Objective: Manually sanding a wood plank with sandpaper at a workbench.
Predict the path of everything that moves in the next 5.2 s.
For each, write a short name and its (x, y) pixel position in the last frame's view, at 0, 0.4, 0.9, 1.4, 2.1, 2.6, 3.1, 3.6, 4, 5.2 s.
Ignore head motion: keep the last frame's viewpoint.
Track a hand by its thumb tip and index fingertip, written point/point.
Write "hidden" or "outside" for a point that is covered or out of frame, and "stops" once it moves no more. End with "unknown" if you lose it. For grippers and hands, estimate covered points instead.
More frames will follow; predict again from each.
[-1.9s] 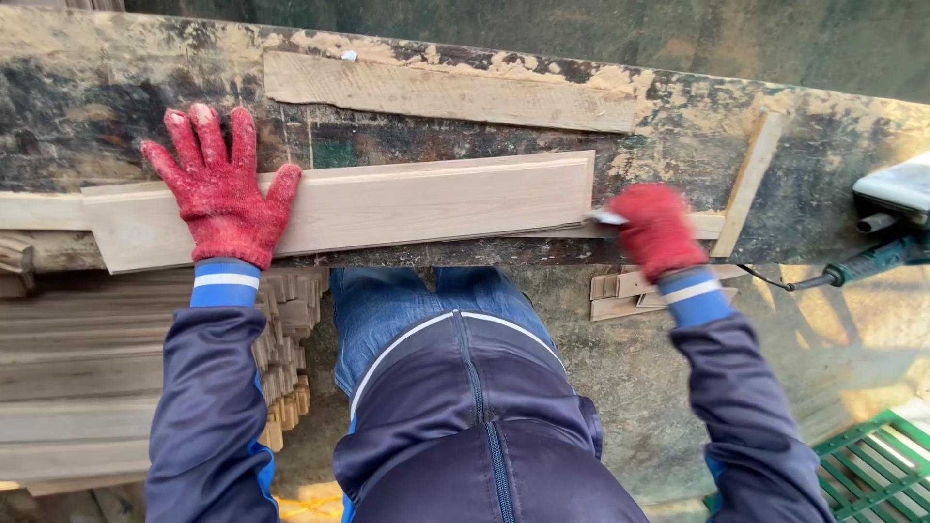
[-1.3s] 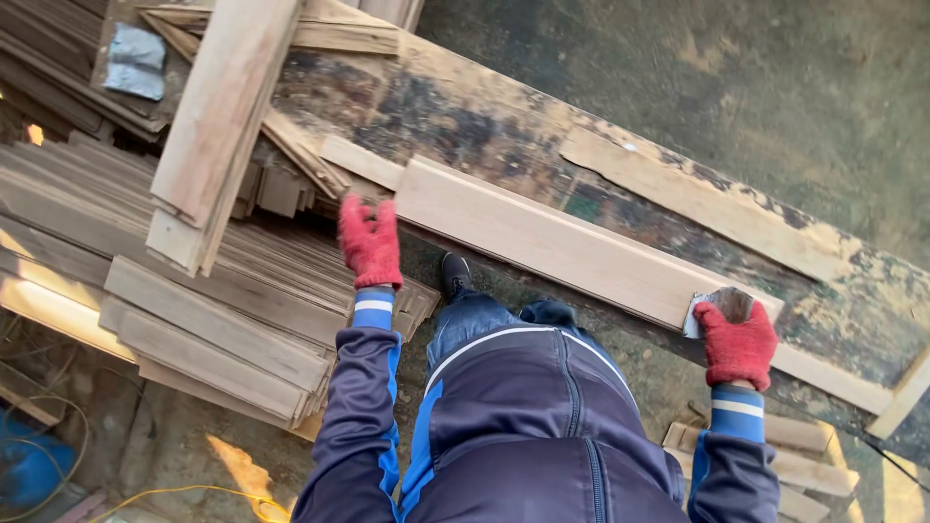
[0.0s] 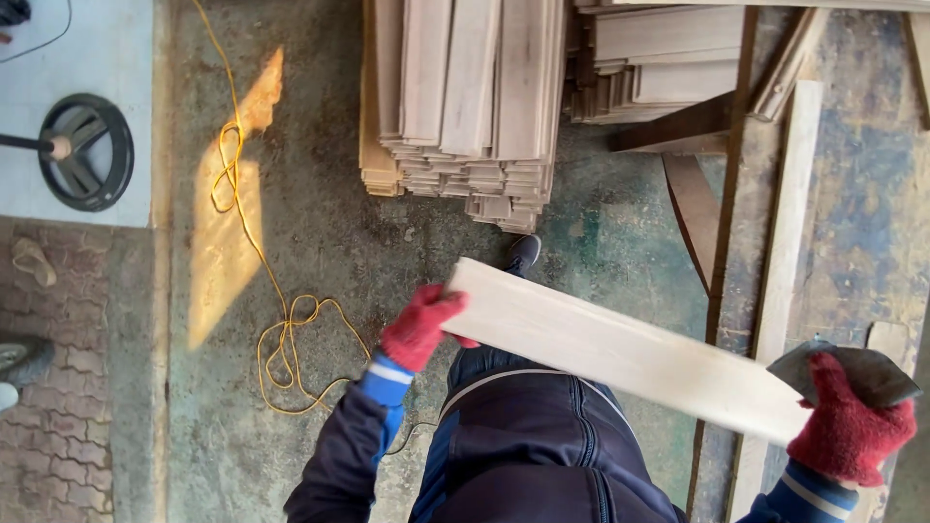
pale grooved wood plank: (635, 353) (507, 231) (475, 35) (479, 28) (492, 12) (492, 12) (492, 12) hidden hidden hidden
grooved wood plank with pinkish streak: outside outside outside outside outside outside outside outside (781, 393) (742, 452)
folded grey sandpaper: (846, 375) (798, 365) (710, 328) (708, 376) (693, 404) (711, 406) (703, 376) (717, 373) (650, 442) (612, 461)
left hand: (464, 300)/(473, 303) (354, 317)/(369, 303) (455, 159)/(461, 155) (481, 164)/(487, 167) (579, 89)/(535, 69) (705, 27)/outside (717, 46)/outside (754, 65)/outside (713, 272)/(791, 288) (747, 345)/(764, 330)
right hand: (824, 359)/(845, 354) (777, 355)/(797, 349) (693, 322)/(713, 312) (703, 365)/(717, 371) (689, 396)/(699, 397) (704, 396)/(712, 399) (699, 364)/(709, 374) (714, 368)/(722, 375) (659, 437)/(651, 446) (625, 457)/(609, 464)

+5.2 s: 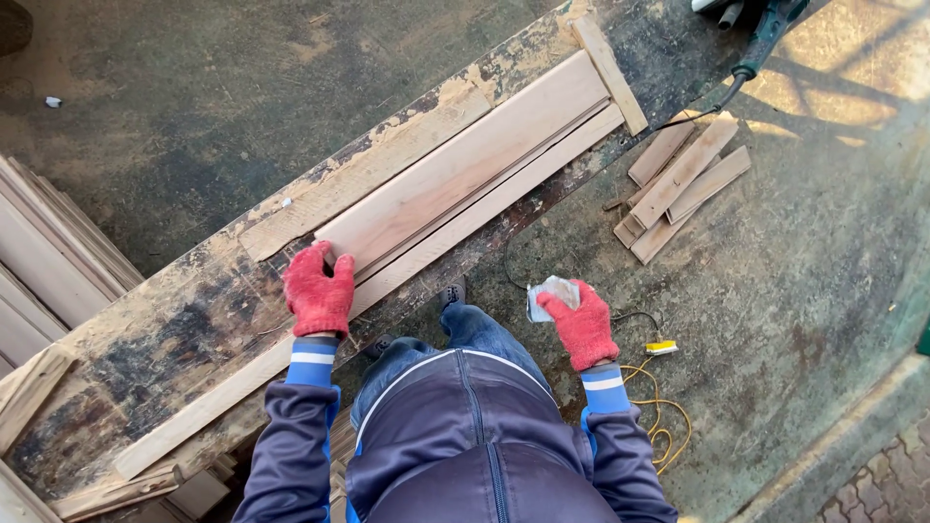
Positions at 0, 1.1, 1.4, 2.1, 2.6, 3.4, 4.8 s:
grooved wood plank with pinkish streak: (462, 169) (453, 87) (451, 75) (450, 60) (472, 69) (462, 71) (464, 70)
folded grey sandpaper: (552, 298) (455, 159) (595, 90) (462, 149) (440, 152) (590, 90) (584, 74)
left hand: (351, 260)/(331, 247) (362, 184)/(314, 167) (362, 183)/(321, 165) (354, 185)/(315, 165) stops
right hand: (537, 296)/(561, 286) (410, 212)/(427, 155) (546, 117)/(571, 86) (435, 197)/(448, 146) (408, 214)/(416, 153) (541, 116)/(566, 93) (537, 110)/(555, 83)

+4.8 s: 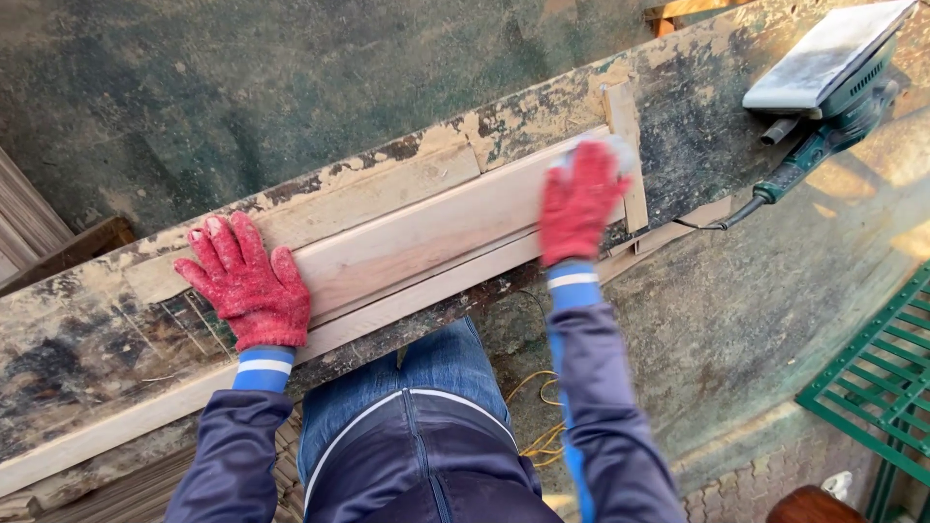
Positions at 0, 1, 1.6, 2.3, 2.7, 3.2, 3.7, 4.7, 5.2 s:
grooved wood plank with pinkish streak: (448, 230) (451, 236) (452, 235) (448, 233) (440, 241) (412, 257) (382, 280) (359, 293) (359, 293)
folded grey sandpaper: (596, 160) (467, 205) (469, 214) (575, 168) (482, 211) (259, 307) (387, 293) (213, 360) (236, 357)
left hand: (289, 253)/(243, 219) (290, 262)/(244, 225) (294, 261)/(248, 226) (291, 263)/(248, 226) (285, 269)/(225, 236) (247, 352)/(217, 332) (240, 360)/(206, 356) (224, 375)/(219, 379) (229, 374)/(219, 376)
right hand: (533, 184)/(561, 154) (446, 240)/(455, 204) (444, 245)/(459, 199) (525, 200)/(555, 156) (448, 259)/(457, 217) (291, 369)/(262, 324) (394, 357)/(387, 308) (268, 403)/(225, 374) (292, 413)/(251, 368)

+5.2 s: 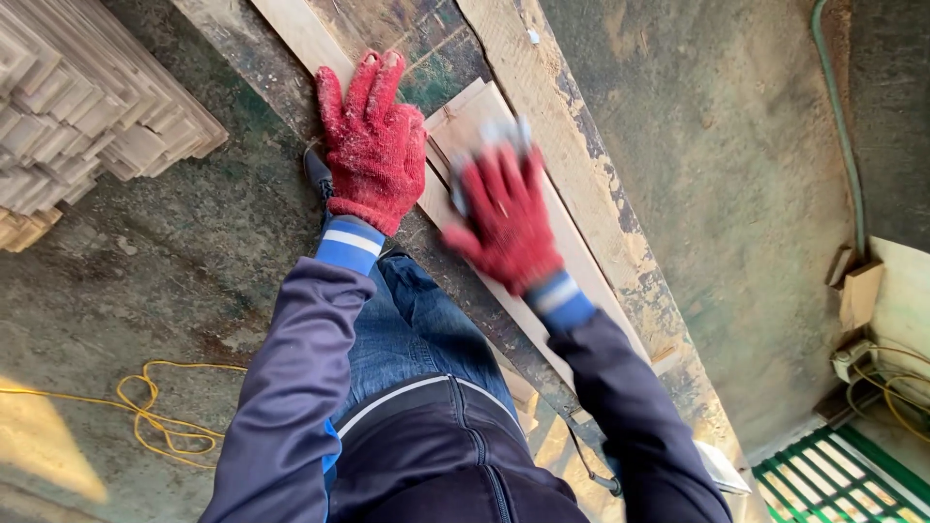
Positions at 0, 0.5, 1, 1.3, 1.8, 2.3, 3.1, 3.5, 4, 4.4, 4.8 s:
folded grey sandpaper: (491, 153) (492, 177) (458, 111) (570, 260) (477, 89) (510, 137) (487, 58) (562, 204) (590, 249) (494, 47) (514, 157)
left hand: (423, 124)/(412, 109) (416, 124)/(407, 115) (411, 126)/(405, 112) (416, 124)/(408, 117) (416, 120)/(407, 117) (412, 116)/(405, 113) (413, 121)/(404, 115) (415, 114)/(408, 112) (417, 113)/(409, 111) (411, 116)/(401, 104) (409, 104)/(401, 102)
right hand: (438, 237)/(465, 165) (453, 240)/(464, 186) (422, 201)/(428, 142) (524, 302)/(537, 258) (439, 177)/(450, 119) (462, 209)/(476, 157) (436, 156)/(459, 90) (500, 253)/(527, 204) (530, 289)/(559, 244) (438, 145)/(467, 76) (450, 234)/(476, 171)

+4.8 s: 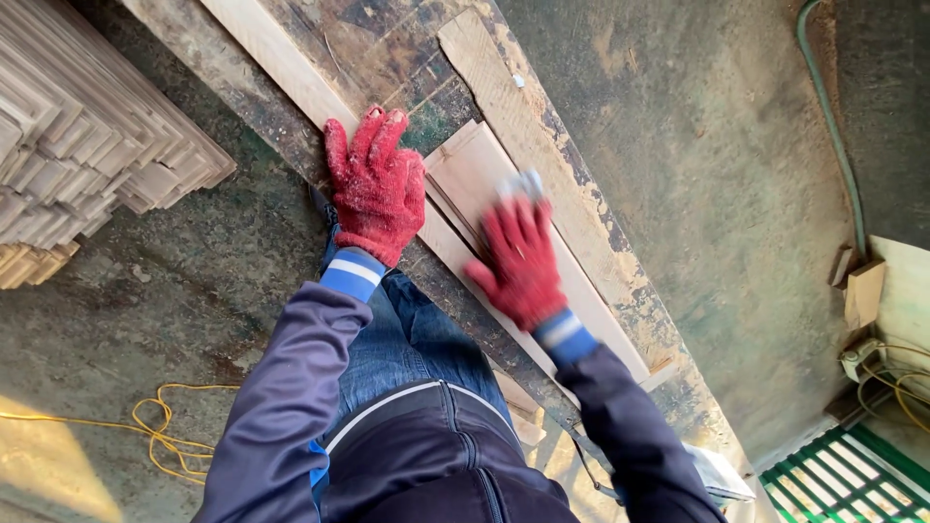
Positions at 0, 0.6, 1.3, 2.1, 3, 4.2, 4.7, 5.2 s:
folded grey sandpaper: (516, 196) (509, 218) (455, 139) (501, 169) (509, 165) (477, 152) (649, 364) (589, 248)
left hand: (420, 151)/(412, 150) (420, 149)/(416, 146) (420, 146)/(413, 143) (419, 146)/(412, 142) (417, 140)/(410, 138) (417, 134)/(412, 131) (457, 141)/(452, 137) (493, 179)/(496, 170)
right hand: (458, 267)/(480, 208) (473, 282)/(479, 232) (422, 220)/(419, 168) (458, 236)/(465, 190) (456, 231)/(472, 182) (439, 224)/(444, 176) (599, 350)/(628, 341) (544, 253)/(579, 238)

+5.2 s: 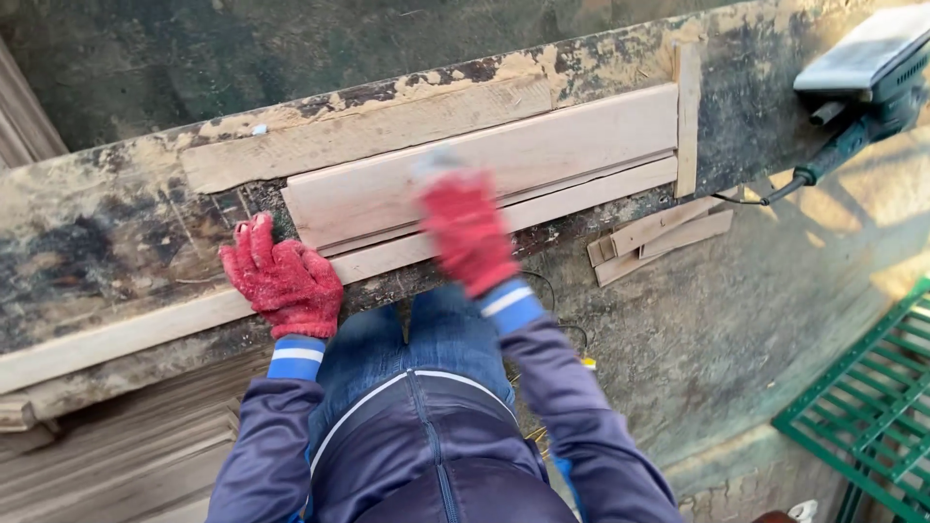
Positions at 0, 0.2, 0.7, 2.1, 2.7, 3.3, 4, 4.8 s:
folded grey sandpaper: (440, 170) (611, 135) (628, 129) (428, 134) (469, 137) (442, 156) (390, 181) (387, 191)
left hand: (309, 249)/(298, 248) (306, 242)/(296, 242) (308, 242)/(298, 243) (288, 242)/(280, 244) (281, 244)/(275, 248) (276, 242)/(270, 245) (272, 250)/(270, 254) (245, 273)/(241, 270)
right hand: (423, 216)/(418, 180) (569, 164)/(577, 141) (582, 162)/(592, 136) (402, 183)/(411, 156) (442, 196)/(453, 170) (427, 207)/(427, 176) (407, 245)/(385, 213) (425, 250)/(403, 222)

